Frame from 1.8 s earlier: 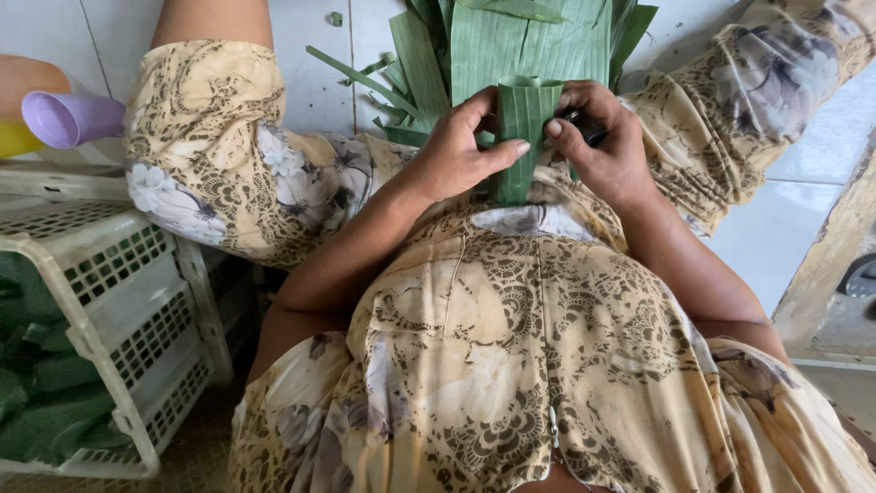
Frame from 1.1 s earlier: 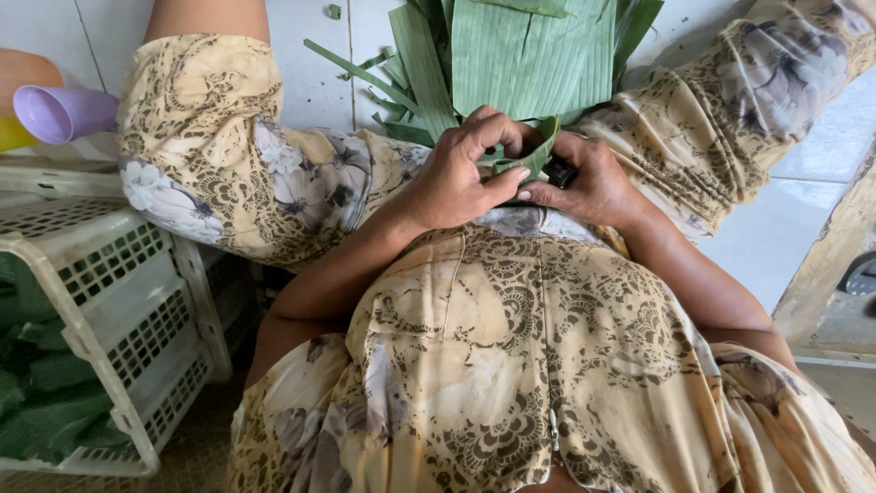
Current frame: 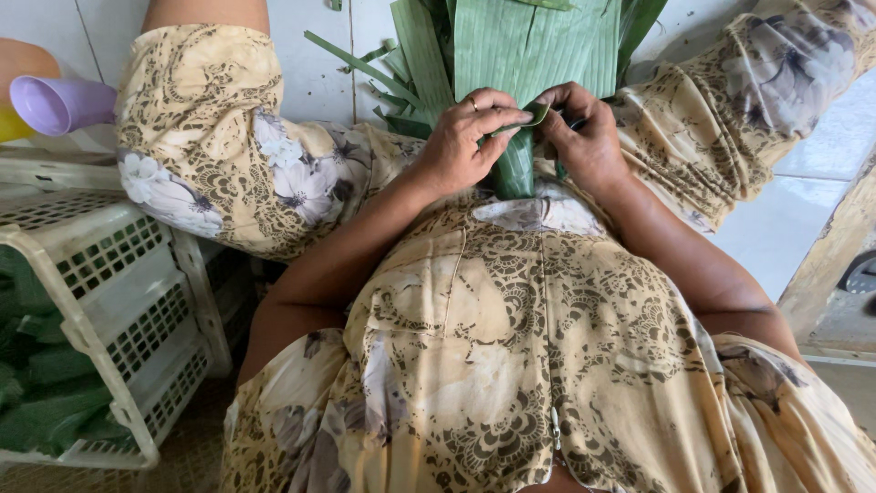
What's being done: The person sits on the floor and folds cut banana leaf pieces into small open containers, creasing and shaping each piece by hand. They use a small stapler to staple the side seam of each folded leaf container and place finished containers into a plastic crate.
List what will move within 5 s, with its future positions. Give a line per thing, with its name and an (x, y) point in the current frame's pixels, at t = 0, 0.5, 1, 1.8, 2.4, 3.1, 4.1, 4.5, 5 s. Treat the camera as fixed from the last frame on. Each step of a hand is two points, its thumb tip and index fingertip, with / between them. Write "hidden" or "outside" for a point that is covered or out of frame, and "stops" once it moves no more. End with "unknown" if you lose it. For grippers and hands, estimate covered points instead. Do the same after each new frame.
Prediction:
folded banana leaf parcel: (515, 156) (516, 158) (520, 155) (515, 114) (488, 148) (486, 165) hidden hidden hidden
small black and teal stapler: (565, 129) (561, 136) (569, 140) (582, 104) (541, 139) (520, 145) (584, 83) (582, 77) (503, 62)
bunch of narrow banana leaf strips: (422, 55) (422, 55) (422, 55) (422, 55) (422, 55) (422, 55) (422, 55) (429, 76) (329, 48)
left hand: (511, 133)/(527, 116) (509, 124)/(506, 116) (513, 119)/(515, 116) (501, 67)/(525, 76) (503, 99)/(505, 105) (505, 126)/(497, 130) (6, 188)/outside (434, 64)/(401, 30) (322, 29)/outside
right hand: (540, 113)/(540, 106) (522, 135)/(532, 122) (533, 139)/(535, 125) (564, 69)/(563, 81) (518, 157)/(532, 98) (507, 158)/(530, 132) (563, 80)/(578, 61) (574, 75)/(578, 44) (490, 53)/(494, 45)

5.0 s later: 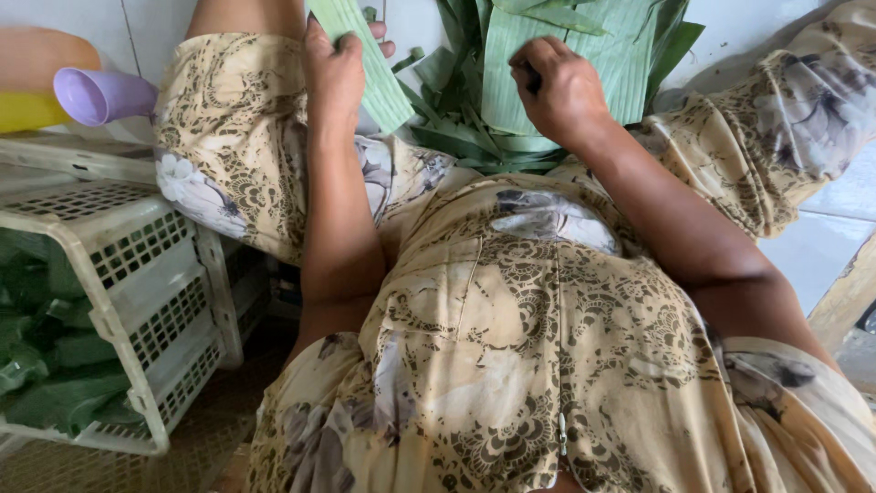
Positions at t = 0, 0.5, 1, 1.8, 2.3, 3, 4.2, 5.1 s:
small black and teal stapler: (531, 79) (557, 93) (594, 114) hidden hidden (524, 66) (505, 139) outside
bunch of narrow banana leaf strips: (364, 62) (384, 40) (442, 74) (382, 32) (363, 21) (372, 39) (371, 25) (432, 39)
left hand: (355, 37)/(353, 3) (386, 31)/(390, 2) (447, 54)/(470, 45) (375, 2)/outside (358, 3)/outside outside (387, 15)/outside (431, 40)/(444, 14)
right hand: (518, 70)/(523, 62) (477, 25)/(485, 8) (541, 72)/(557, 65) (474, 72)/(457, 52) (456, 69)/(455, 56) (494, 66)/(502, 58) (483, 143)/(485, 116) outside

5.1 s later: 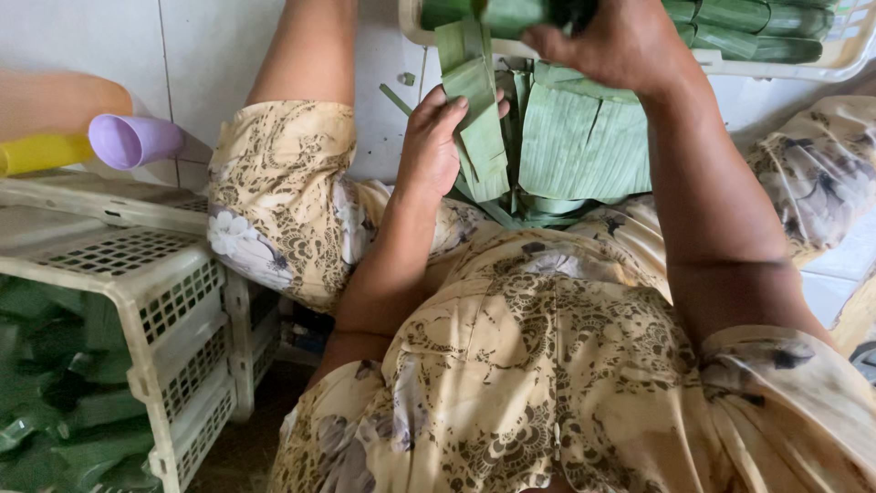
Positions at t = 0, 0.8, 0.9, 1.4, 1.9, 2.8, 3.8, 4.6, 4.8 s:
small black and teal stapler: (580, 16) (583, 176) (591, 174) (585, 171) (580, 169) (619, 132) (644, 115) (631, 150) (582, 159)
bunch of narrow banana leaf strips: (475, 110) (536, 126) (553, 124) (542, 130) (539, 147) (587, 125) (612, 105) (582, 135) (538, 144)
short banana leaf roll: (527, 16) (534, 179) (552, 150) (536, 159) (541, 152) (586, 128) (612, 106) (582, 136) (537, 145)
broad split banana leaf sheet: (589, 141) (589, 141) (589, 141) (589, 141) (589, 141) (573, 146) (451, 113) stops
banana leaf wrapper sheet: hidden hidden hidden hidden hidden hidden (564, 142) (525, 147) (528, 162)
left hand: (463, 104)/(477, 83) (527, 119)/(533, 115) (535, 129)/(542, 123) (526, 136)/(525, 141) (544, 157)/(544, 145) (519, 132)/(506, 110) (480, 115)/(488, 102) (496, 148)/(521, 122) (514, 136)/(524, 114)
right hand: (543, 39)/(555, 5) (566, 186)/(553, 175) (573, 155)/(586, 155) (546, 180)/(552, 160) (554, 165)/(567, 150) (592, 124)/(603, 109) (618, 108)/(633, 97) (596, 143)/(602, 126) (551, 153)/(558, 140)

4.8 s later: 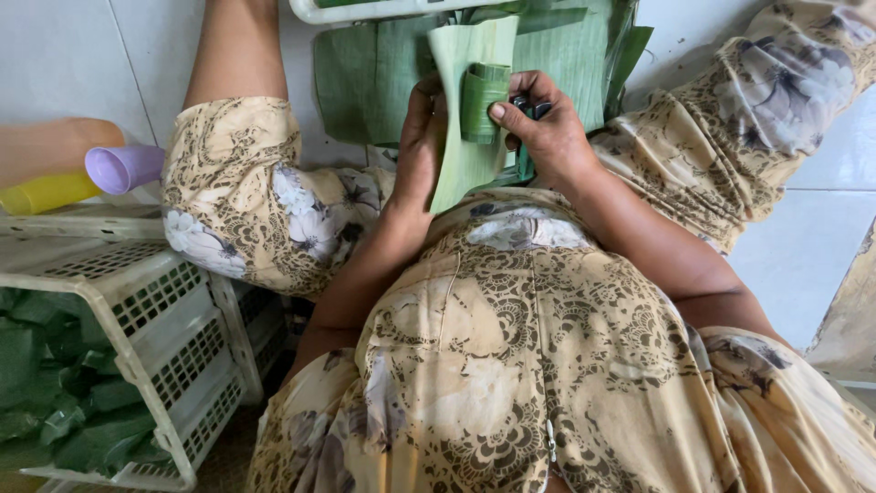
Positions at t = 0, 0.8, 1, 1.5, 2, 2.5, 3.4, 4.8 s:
small black and teal stapler: (531, 110) (520, 120) (518, 111) (547, 95) (558, 114) (566, 126) (574, 110) (547, 147)
banana leaf wrapper sheet: (464, 120) (476, 94) (480, 100) (503, 140) (507, 175) (514, 170) (499, 155) (480, 198)
left hand: (443, 97)/(453, 73) (486, 109)/(475, 70) (485, 99)/(472, 57) (509, 121)/(495, 83) (489, 122)/(493, 112) (481, 112)/(495, 108) (483, 94)/(511, 108) (504, 144)/(507, 152)
right hand: (497, 109)/(504, 95) (487, 131)/(494, 88) (487, 121)/(500, 77) (509, 95)/(516, 85) (522, 105)/(528, 107) (525, 123)/(525, 115) (540, 97)/(546, 102) (528, 155)/(528, 113)

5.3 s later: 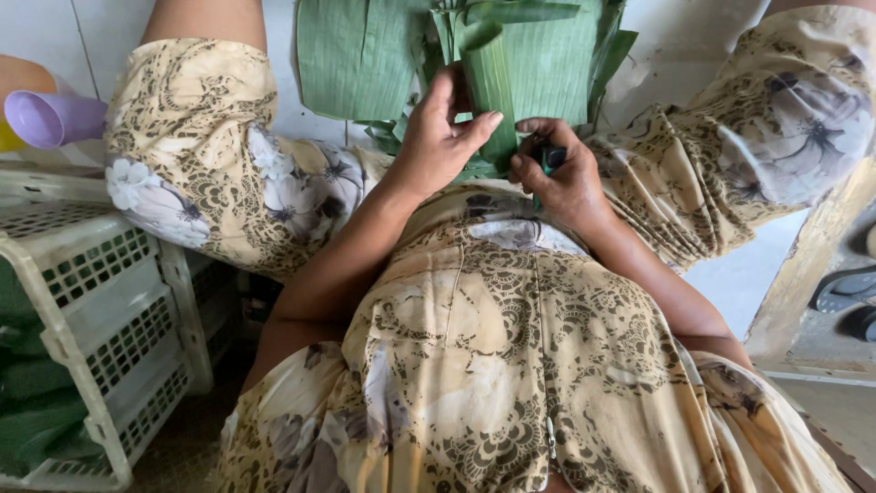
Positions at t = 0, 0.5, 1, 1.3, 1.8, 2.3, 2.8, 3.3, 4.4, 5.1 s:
small black and teal stapler: (546, 156) (557, 133) (536, 164) (547, 161) (548, 154) (521, 177) (510, 169) (504, 167) (525, 125) (516, 106)
banana leaf wrapper sheet: (491, 96) (500, 161) (496, 183) (501, 179) (500, 179) (481, 167) (474, 180) (472, 181) hidden hidden
left hand: (497, 115)/(483, 74) (495, 125)/(502, 107) (493, 143)/(497, 136) (509, 143)/(498, 122) (506, 145)/(495, 143) (484, 123)/(495, 132) (481, 140)/(485, 137) (479, 144)/(482, 143) unknown
right hand: (515, 162)/(522, 133) (522, 123)/(524, 123) (505, 163)/(514, 140) (518, 151)/(520, 144) (518, 142)/(521, 138) (513, 148)/(503, 128) (490, 185)/(505, 138) (489, 181)/(506, 148) (496, 130)/(511, 80) (497, 100)/(493, 93)

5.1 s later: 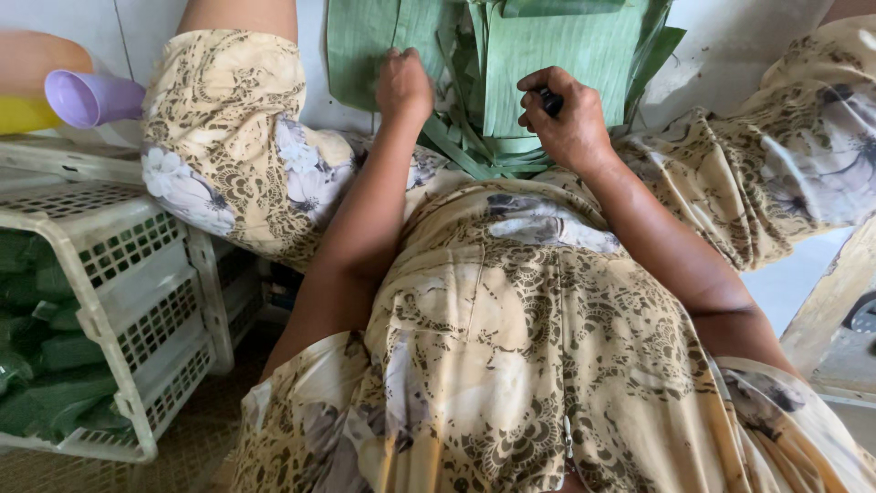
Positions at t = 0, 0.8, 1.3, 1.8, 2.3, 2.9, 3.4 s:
small black and teal stapler: (549, 101) (533, 86) (553, 85) (584, 63) (616, 78) (637, 71) (715, 47)
broad split banana leaf sheet: (383, 44) (489, 55) (504, 74) (554, 38) (573, 70) (600, 53) (665, 43)
small banana leaf offcut: hidden hidden hidden (441, 64) (425, 62) (425, 43) (425, 43)
left hand: (428, 66)/(415, 48) (484, 86)/(480, 91) (496, 85)/(497, 60) (463, 89)/(461, 72) (432, 59)/(411, 34) (545, 132)/(518, 139) (488, 132)/(499, 96)
right hand: (529, 95)/(525, 87) (501, 78)/(497, 89) (518, 86)/(516, 79) (566, 57)/(586, 60) (588, 84)/(602, 85) (611, 40)/(603, 32) (694, 25)/(688, 15)

